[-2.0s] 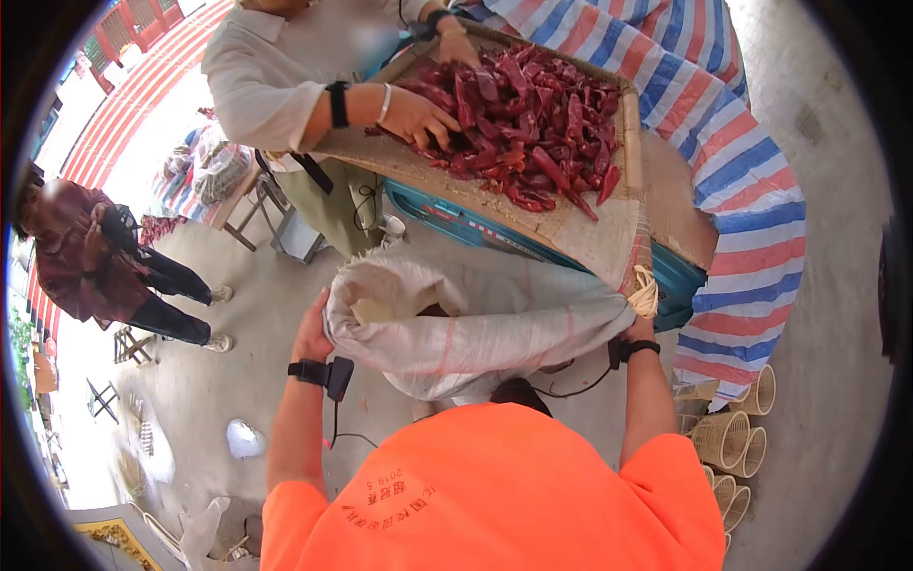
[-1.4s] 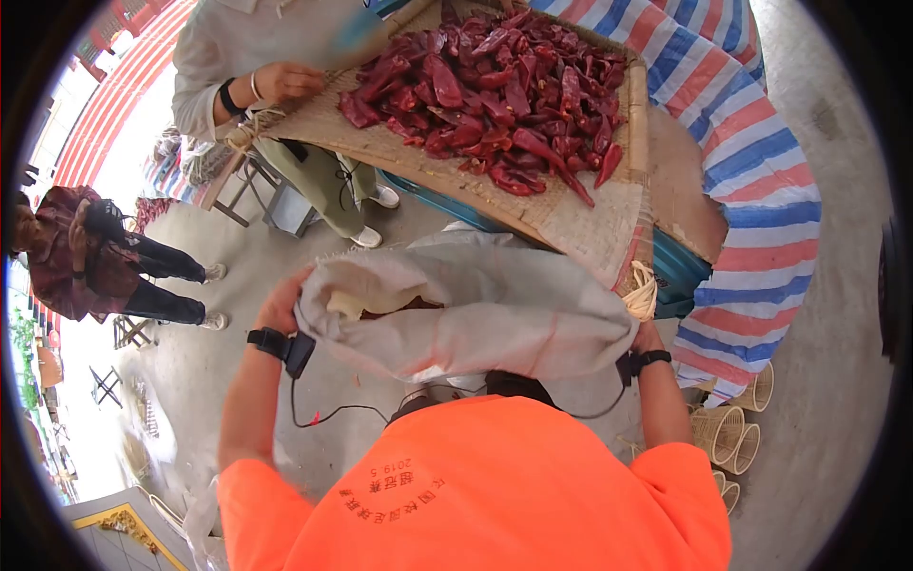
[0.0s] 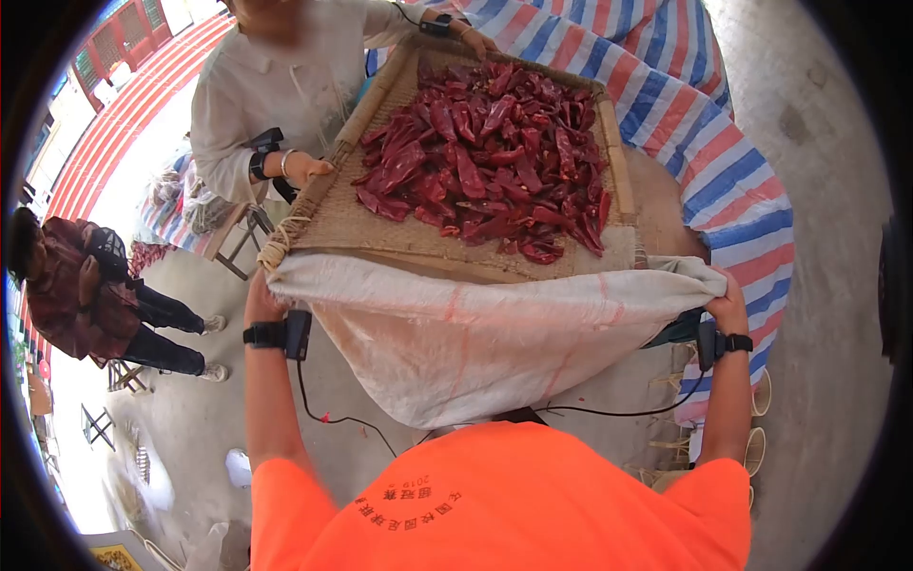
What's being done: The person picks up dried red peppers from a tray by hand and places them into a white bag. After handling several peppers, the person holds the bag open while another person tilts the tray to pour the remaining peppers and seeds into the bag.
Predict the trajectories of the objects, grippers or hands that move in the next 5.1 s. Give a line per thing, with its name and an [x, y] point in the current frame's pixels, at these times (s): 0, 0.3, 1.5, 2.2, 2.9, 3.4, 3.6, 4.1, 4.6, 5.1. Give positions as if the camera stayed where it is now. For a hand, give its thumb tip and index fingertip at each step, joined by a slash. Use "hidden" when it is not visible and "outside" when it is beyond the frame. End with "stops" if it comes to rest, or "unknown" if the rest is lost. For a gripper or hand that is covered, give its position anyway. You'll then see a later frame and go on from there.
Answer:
white woven sack: [471, 331] [469, 332] [457, 344] [455, 350] [447, 343] [441, 345] [450, 347] [433, 325] [439, 300] [410, 277]
dried red pepper: hidden hidden hidden hidden hidden [381, 159] [383, 174] [262, 261] [243, 261] [233, 223]
left hand: [290, 279]/[283, 253] [266, 254]/[284, 249] [290, 268]/[290, 277] [313, 241]/[309, 214] [300, 226]/[308, 209] [374, 215]/[398, 177] [390, 226]/[419, 208] [273, 257]/[281, 270] [253, 260]/[260, 265] [226, 209]/[253, 219]
right hand: [697, 291]/[705, 269] [694, 279]/[695, 267] [682, 239]/[678, 236] [667, 230]/[658, 223] [668, 242]/[658, 233] [669, 209]/[660, 193] [660, 211]/[656, 194] [646, 194]/[644, 180] [652, 178]/[645, 171] [639, 174]/[637, 163]

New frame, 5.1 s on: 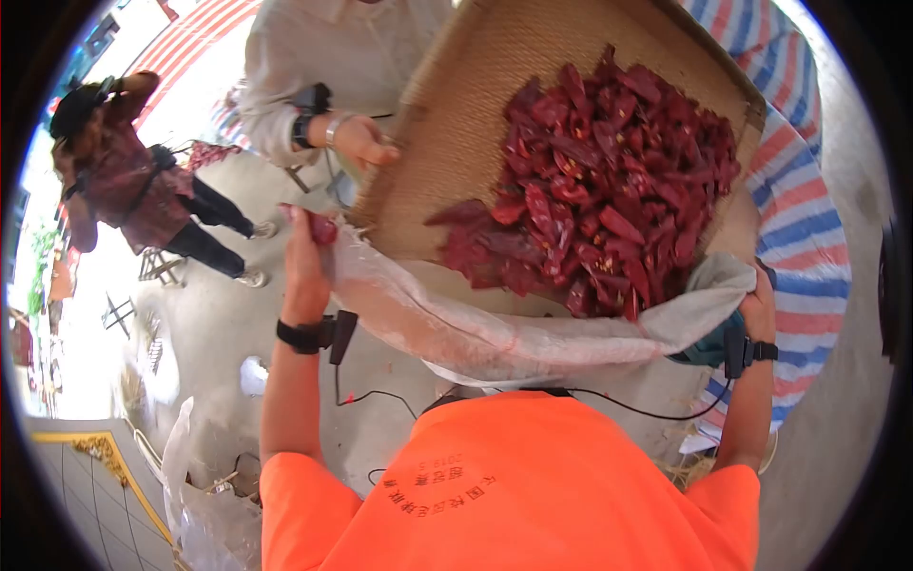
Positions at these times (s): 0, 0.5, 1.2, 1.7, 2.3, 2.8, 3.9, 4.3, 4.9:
white woven sack: [506, 343] [508, 364] [533, 355] [534, 357] [528, 348] [526, 349] [526, 326] [523, 321] [543, 324]
dried red pepper: [312, 224] [323, 241] [332, 257] [339, 253] [336, 239] [334, 237] [347, 250] [350, 253] [492, 327]
left hand: [304, 208]/[336, 218] [317, 222]/[329, 236] [324, 235]/[326, 249] [338, 237]/[339, 249] [336, 223]/[344, 220] [332, 224]/[334, 236] [369, 218]/[381, 213] [353, 237]/[366, 237] [496, 322]/[500, 337]
right hand: [733, 281]/[736, 265] [732, 279]/[732, 266] [761, 272]/[754, 249] [722, 235]/[720, 219] [736, 218]/[733, 199] [745, 237]/[746, 221] [736, 310]/[734, 304] [703, 334]/[701, 329] [633, 411]/[628, 410]

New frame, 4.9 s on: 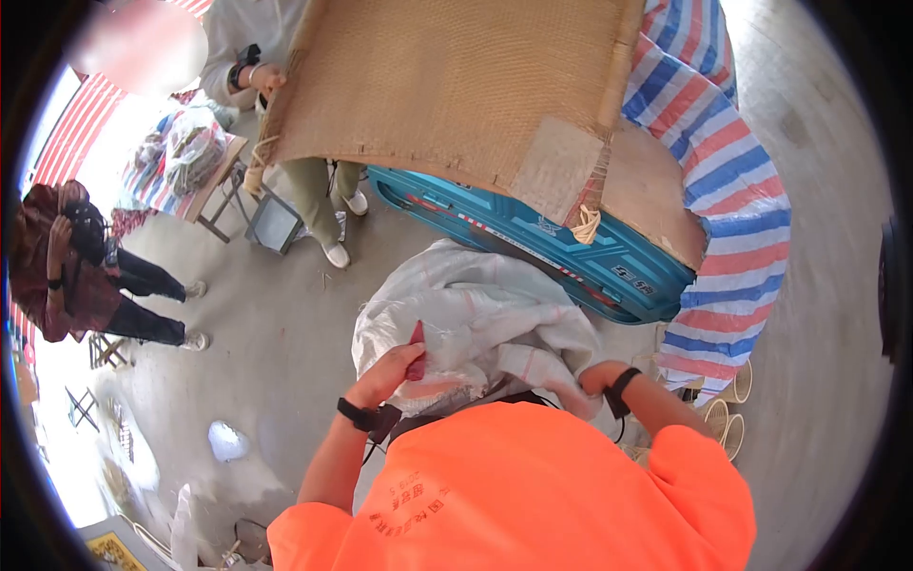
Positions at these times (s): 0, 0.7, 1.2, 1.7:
white woven sack: [478, 328] [463, 337] stops
dried red pepper: [417, 353] [331, 378] [327, 485] [210, 486]
left hand: [419, 347]/[427, 361] [317, 367]/[351, 357] [300, 468]/[322, 455] [208, 490]/[221, 488]
right hand: [588, 395]/[582, 394] [459, 391]/[453, 362] [338, 492]/[324, 477] [205, 479]/[201, 467]

